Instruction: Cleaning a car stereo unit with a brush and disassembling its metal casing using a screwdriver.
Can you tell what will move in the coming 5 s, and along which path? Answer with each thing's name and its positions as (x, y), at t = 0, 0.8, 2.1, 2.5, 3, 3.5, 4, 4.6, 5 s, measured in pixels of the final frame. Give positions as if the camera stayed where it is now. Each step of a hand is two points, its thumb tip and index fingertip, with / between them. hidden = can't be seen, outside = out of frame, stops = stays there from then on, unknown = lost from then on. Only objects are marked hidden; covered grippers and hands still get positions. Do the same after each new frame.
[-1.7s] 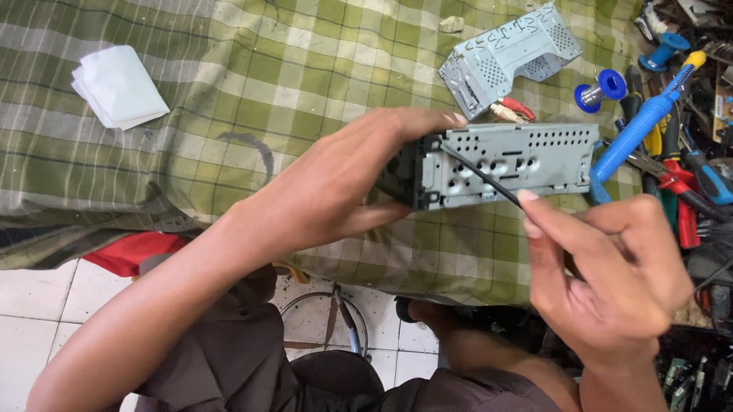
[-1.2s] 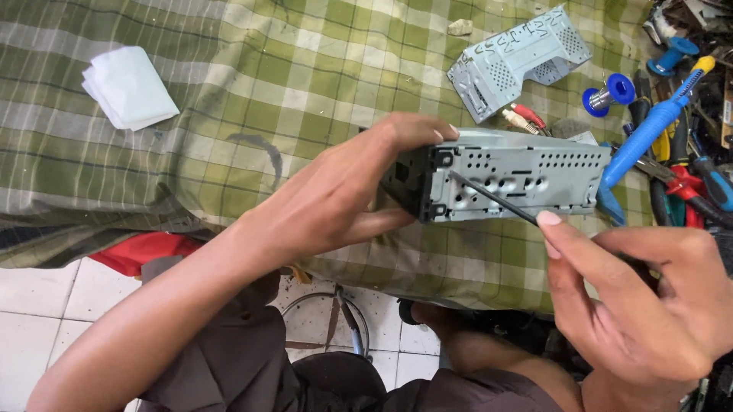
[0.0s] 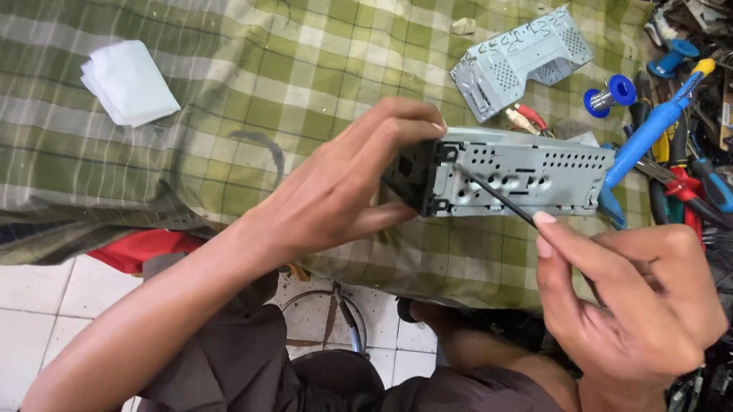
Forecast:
black plastic stereo front panel: (412, 176) (410, 166) (413, 165) (412, 164) (417, 170) (416, 170) (420, 168) (424, 184) (426, 164)
green-handled screwdriver: (545, 230) (532, 226) (525, 229) (519, 230) (519, 212) (539, 235) (532, 230) (541, 233) (544, 231)
left hand: (416, 205)/(431, 131) (426, 199)/(427, 121) (421, 193)/(425, 127) (423, 193)/(427, 124) (426, 195)/(426, 129) (419, 194)/(432, 134) (433, 183)/(437, 130) (417, 212)/(436, 149) (436, 185)/(448, 117)
right hand: (549, 217)/(555, 213) (526, 219)/(535, 206) (520, 224)/(528, 218) (523, 224)/(529, 230) (510, 211)/(524, 218) (534, 222)/(545, 227) (526, 224)/(535, 226) (536, 225)/(542, 228) (543, 223)/(548, 228)

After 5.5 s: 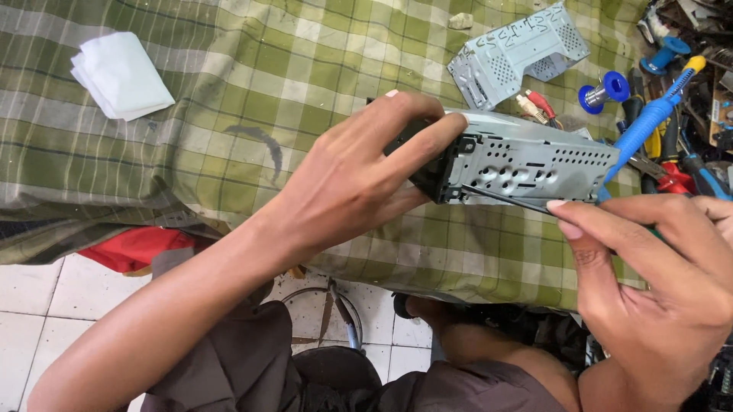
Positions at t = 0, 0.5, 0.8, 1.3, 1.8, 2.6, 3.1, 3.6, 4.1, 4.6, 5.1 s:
black plastic stereo front panel: (431, 168) (426, 168) (426, 170) (427, 172) (421, 173) (425, 164) (424, 159) (425, 154) (423, 156) (421, 151) (421, 148)
green-handled screwdriver: (560, 214) (556, 215) (553, 213) (551, 211) (547, 214) (539, 206) (526, 215) (520, 213) (519, 220) (514, 215) (512, 214)
left hand: (434, 174)/(452, 117) (425, 175)/(451, 122) (422, 178)/(451, 121) (416, 176)/(450, 122) (413, 179)/(448, 119) (401, 167)/(448, 112) (423, 164)/(446, 108) (402, 154)/(445, 101) (410, 162)/(443, 108) (431, 166)/(445, 102) (431, 169)/(448, 100)
right hand: (566, 197)/(559, 201) (574, 218)/(561, 201) (559, 211)/(551, 205) (555, 199)/(548, 203) (551, 199)/(537, 205) (541, 195)/(541, 195) (523, 211)/(524, 208) (520, 216)/(521, 214) (520, 223)/(520, 225) (514, 218)/(517, 219) (511, 219)/(516, 228)

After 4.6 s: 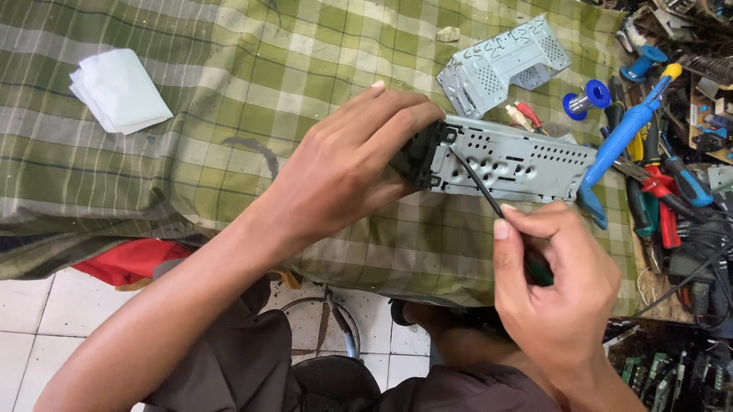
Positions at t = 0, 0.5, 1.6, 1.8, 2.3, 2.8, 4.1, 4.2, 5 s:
green-handled screwdriver: (504, 219) (502, 217) (504, 214) (507, 221) (502, 214) (499, 208) (517, 214) (520, 211) (580, 204)
left hand: (424, 173)/(436, 113) (424, 176)/(439, 111) (419, 173)/(434, 117) (429, 171)/(436, 123) (429, 171)/(441, 117) (425, 175)/(437, 109) (419, 170)/(436, 130) (420, 166)/(436, 128) (413, 177)/(428, 120)
right hand: (504, 221)/(507, 222) (502, 222)/(507, 231) (508, 217)/(500, 222) (514, 228)/(502, 228) (505, 220)/(498, 221) (498, 216)/(498, 221) (517, 217)/(513, 221) (520, 216)/(511, 216) (531, 212)/(563, 171)

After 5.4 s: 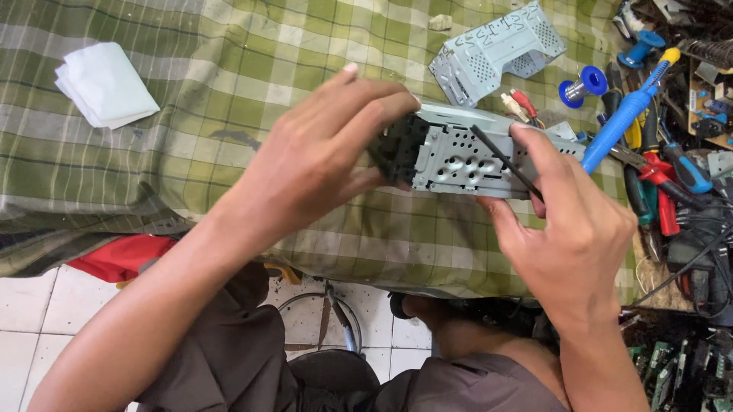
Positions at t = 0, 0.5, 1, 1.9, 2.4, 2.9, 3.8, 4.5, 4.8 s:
silver metal car stereo unit: (495, 152) (462, 153) (483, 143) (486, 149) (505, 160) (493, 165) (507, 172) (514, 170) (518, 163)
black plastic stereo front panel: (393, 151) (289, 77) (292, 86) stops
green-handled screwdriver: (528, 185) (525, 214) (593, 211) (603, 161) (597, 162) (586, 195) (561, 267) (592, 259) (612, 260)
perforated metal cover with handwriting: (497, 51) (497, 51) (500, 46) (501, 34) (512, 35) (518, 39) (518, 39) (492, 37) (494, 35)
left hand: (388, 178)/(410, 95) (295, 110)/(347, 69) (375, 173)/(365, 68) (376, 157)/(410, 106) (407, 165)/(443, 141) (418, 160)/(451, 149) (441, 192)/(465, 169) (423, 185)/(442, 121) (434, 160)/(456, 115)
right hand: (496, 179)/(520, 134) (508, 198)/(529, 142) (555, 187)/(592, 135) (541, 168)/(572, 145) (541, 176)/(568, 150) (537, 188)/(542, 142) (469, 257)/(536, 200) (543, 216)/(573, 181) (581, 206)/(609, 179)

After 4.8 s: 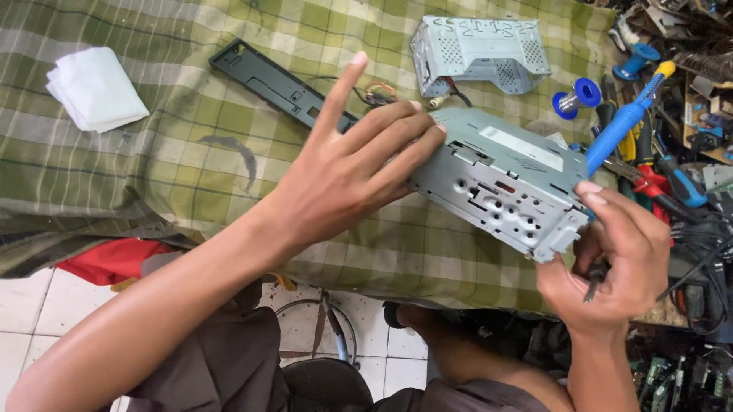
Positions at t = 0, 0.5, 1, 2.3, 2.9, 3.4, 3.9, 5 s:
silver metal car stereo unit: (504, 177) (480, 185) (459, 187) (441, 189) (431, 183) (445, 174) (456, 185) (456, 193)
green-handled screwdriver: (597, 278) (589, 269) (525, 295) (508, 275) (530, 215) (524, 192) (539, 189) (549, 214)
perforated metal cover with handwriting: (480, 51) (499, 51) (511, 63) (490, 64) (490, 64) (499, 66) (500, 66) (497, 82)
left hand: (421, 172)/(442, 128) (376, 147)/(488, 187) (484, 266)/(400, 117) (427, 240)/(365, 114) (432, 221)/(363, 109) (413, 215)/(390, 93) (413, 211)/(401, 104) (440, 173)/(401, 114)
right hand: (567, 222)/(594, 197) (517, 245)/(574, 214) (486, 266)/(509, 251) (459, 265)/(463, 234) (498, 192)/(506, 166) (510, 187)/(525, 167) (520, 189)/(506, 195) (520, 200)/(561, 238)

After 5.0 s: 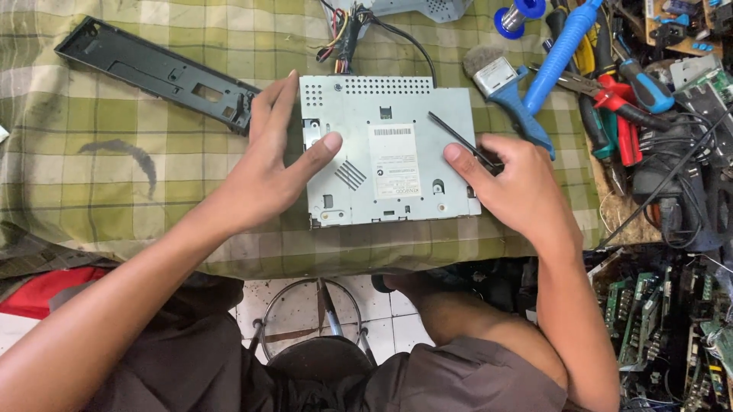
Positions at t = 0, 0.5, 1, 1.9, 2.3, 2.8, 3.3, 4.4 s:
green-handled screwdriver: (481, 157) (503, 158) (395, 153) (343, 132) (346, 141) (335, 144) (337, 153) (494, 82)
left hand: (334, 136)/(290, 73) (313, 162)/(303, 93) (307, 232)/(276, 83) (309, 240)/(280, 83) (310, 240)/(279, 83) (310, 242)/(278, 86) (310, 242)/(275, 84) (313, 240)/(299, 82)
right hand: (446, 147)/(499, 180) (484, 160)/(474, 135) (383, 161)/(387, 146) (340, 130)/(354, 73) (345, 144)/(356, 95) (337, 150)/(334, 89) (347, 164)/(334, 90) (480, 83)/(501, 25)

